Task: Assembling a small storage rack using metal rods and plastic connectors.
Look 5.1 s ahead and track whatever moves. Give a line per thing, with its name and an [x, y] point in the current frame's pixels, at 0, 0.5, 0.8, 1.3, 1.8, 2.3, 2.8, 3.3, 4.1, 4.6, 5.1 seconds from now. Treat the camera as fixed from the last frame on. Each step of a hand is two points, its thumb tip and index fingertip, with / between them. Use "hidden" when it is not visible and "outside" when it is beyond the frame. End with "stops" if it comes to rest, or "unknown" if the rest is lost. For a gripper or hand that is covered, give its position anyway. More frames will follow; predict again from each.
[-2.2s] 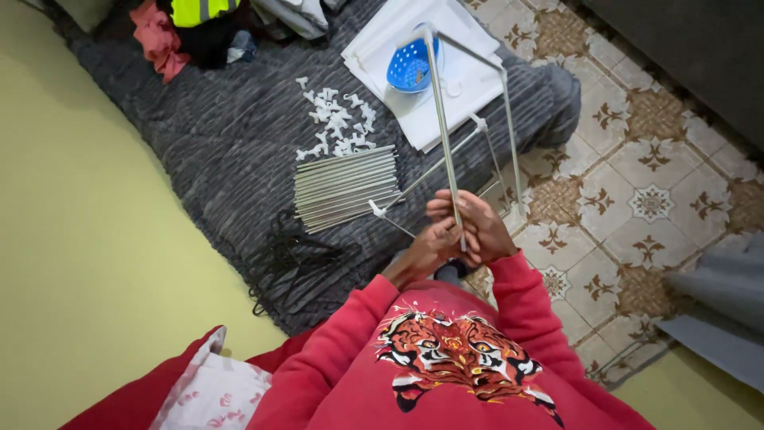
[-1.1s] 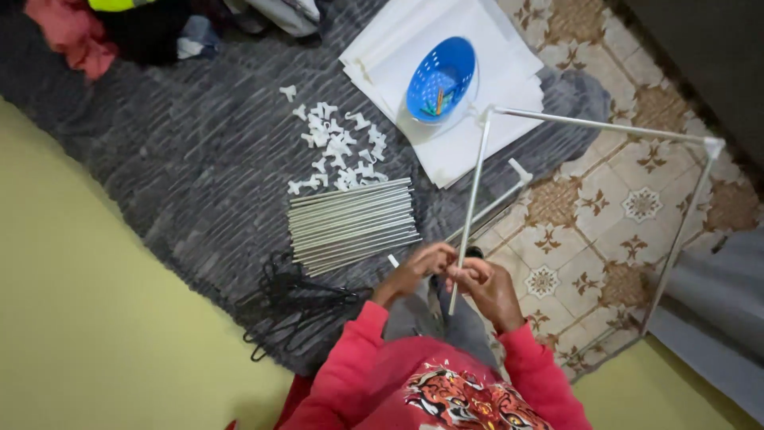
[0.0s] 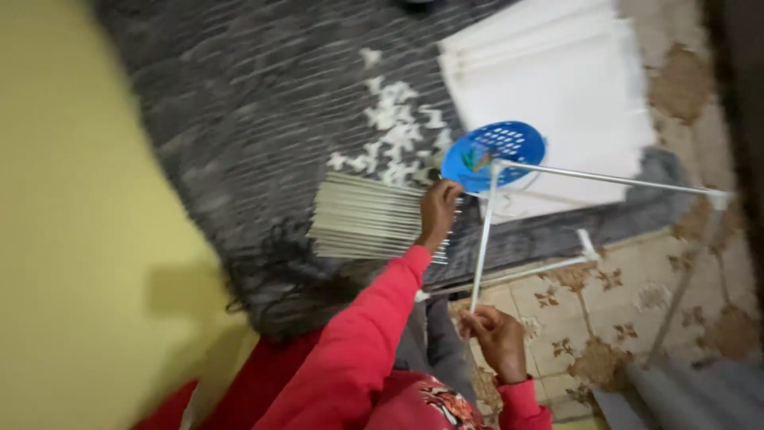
U-shaped metal rod frame with white connectors: [606, 179] [482, 148] [485, 150] [510, 163] [588, 178] [609, 194] [618, 187] [691, 210] outside outside outside
blue perforated plastic basket: [493, 156] [357, 148] [312, 135] [342, 125] stops
white fabric shelf panel: [561, 125] [561, 125] [561, 125] [561, 125] [561, 125] [561, 125] [510, 140] [533, 174] [562, 267] [599, 330] [580, 343]
left hand: [457, 188]/[456, 190] [349, 195]/[354, 198] [344, 169]/[340, 162] [373, 188]/[354, 172] [477, 223]/[469, 213] [479, 218]/[475, 219] [463, 220]/[462, 219] [499, 242]/[497, 239] [609, 346]/[613, 357] [619, 376]/[629, 399] [578, 330]/[602, 330]
right hand: [463, 316]/[461, 322] [406, 318]/[411, 320] [400, 312]/[405, 312] [410, 318]/[416, 316] [455, 323]/[458, 321] [488, 326]/[486, 324] [496, 334]/[497, 327] [529, 356]/[529, 348] [600, 389]/[644, 374] [623, 403]/[665, 399] outside

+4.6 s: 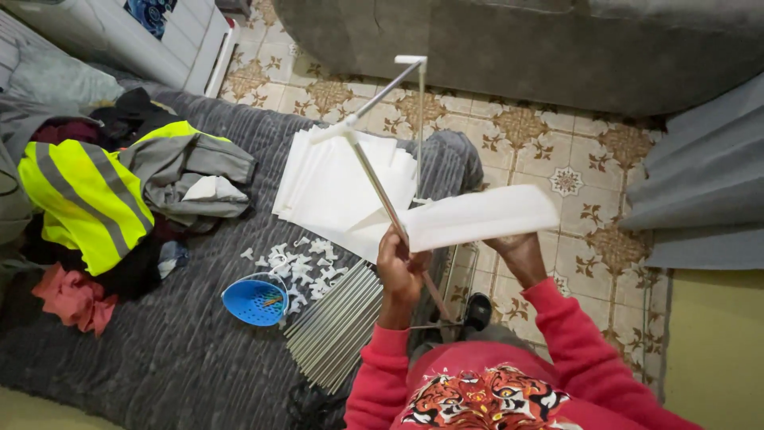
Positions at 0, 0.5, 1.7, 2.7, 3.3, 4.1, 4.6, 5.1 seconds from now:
U-shaped metal rod frame with white connectors: [382, 93] [410, 92] [386, 136] [453, 137] [358, 199] [422, 248] [351, 256] [315, 296]
white fabric shelf panel: [472, 217] [483, 234] [476, 231] [466, 219] [484, 231] [470, 259] [484, 252] [505, 229]
left hand: [394, 230]/[405, 233] [383, 236]/[394, 221] [387, 239]/[392, 235] [340, 305]/[360, 300] [342, 286]/[335, 279] [446, 262]/[438, 241] [435, 226]/[444, 225] [357, 233]/[369, 213]
right hand: [478, 234]/[494, 204] [508, 208]/[521, 189] [524, 212]/[523, 212] [515, 198]/[521, 170] [537, 225]/[525, 223] [497, 254]/[492, 243] [550, 247]/[531, 239] [586, 224]/[579, 209]

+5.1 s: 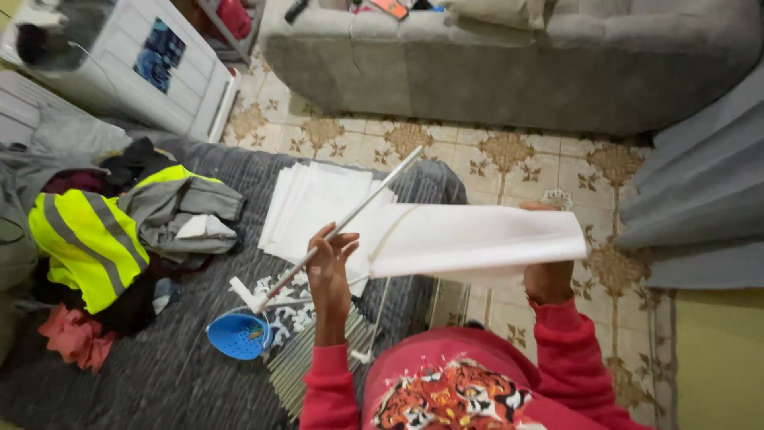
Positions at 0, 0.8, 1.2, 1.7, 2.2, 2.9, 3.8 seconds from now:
U-shaped metal rod frame with white connectors: [281, 303] [290, 306] [279, 316] [286, 308] [307, 312] [304, 308] [284, 288]
white fabric shelf panel: [472, 241] [475, 261] [444, 243] [479, 234] [470, 256] [474, 276] [457, 270]
left hand: [319, 243]/[334, 227] [345, 234]/[365, 220] [330, 234]/[349, 220] [349, 234]/[367, 223] [381, 245]/[399, 237] [393, 246]/[411, 239] [352, 236]/[377, 233]
right hand: [530, 225]/[526, 213] [538, 227]/[596, 197] [526, 256]/[528, 249] [498, 250]/[477, 250] [459, 260]/[471, 225] [470, 262]/[471, 240] [492, 251]/[492, 246]

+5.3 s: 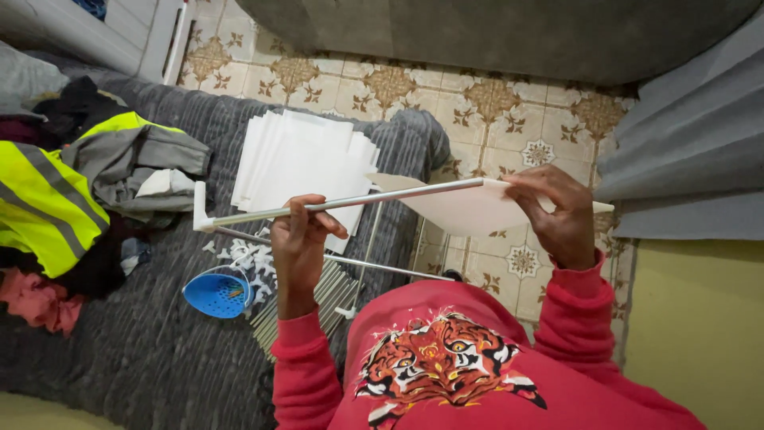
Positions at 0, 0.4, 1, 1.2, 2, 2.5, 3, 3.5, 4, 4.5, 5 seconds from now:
U-shaped metal rod frame with white connectors: [245, 235] [242, 239] [287, 232] [319, 228] [319, 252] [303, 213] [281, 196] [545, 189] [425, 228] [517, 209] [520, 208]
white fabric shelf panel: [477, 205] [482, 216] [501, 218] [495, 209] [493, 172] [538, 103] [477, 102] [388, 119] [369, 124] [353, 184] [344, 228]
left hand: [293, 205]/[322, 200] [300, 209]/[327, 206] [363, 202]/[384, 203] [410, 209]/[416, 188] [412, 198]/[411, 184] [350, 184]/[356, 163] [292, 179]/[296, 158] [284, 201]/[299, 185] [358, 202]/[396, 210] [421, 224]/[432, 212] [441, 234]/[443, 212]
right hand: [509, 192]/[509, 176] [509, 197]/[508, 180] [467, 219]/[462, 202] [447, 217]/[440, 197] [486, 173]/[534, 144] [514, 187]/[528, 170] [507, 194]/[494, 192] [505, 184]/[501, 189] [500, 181]/[504, 186] [462, 203]/[465, 195] [448, 231]/[451, 218]

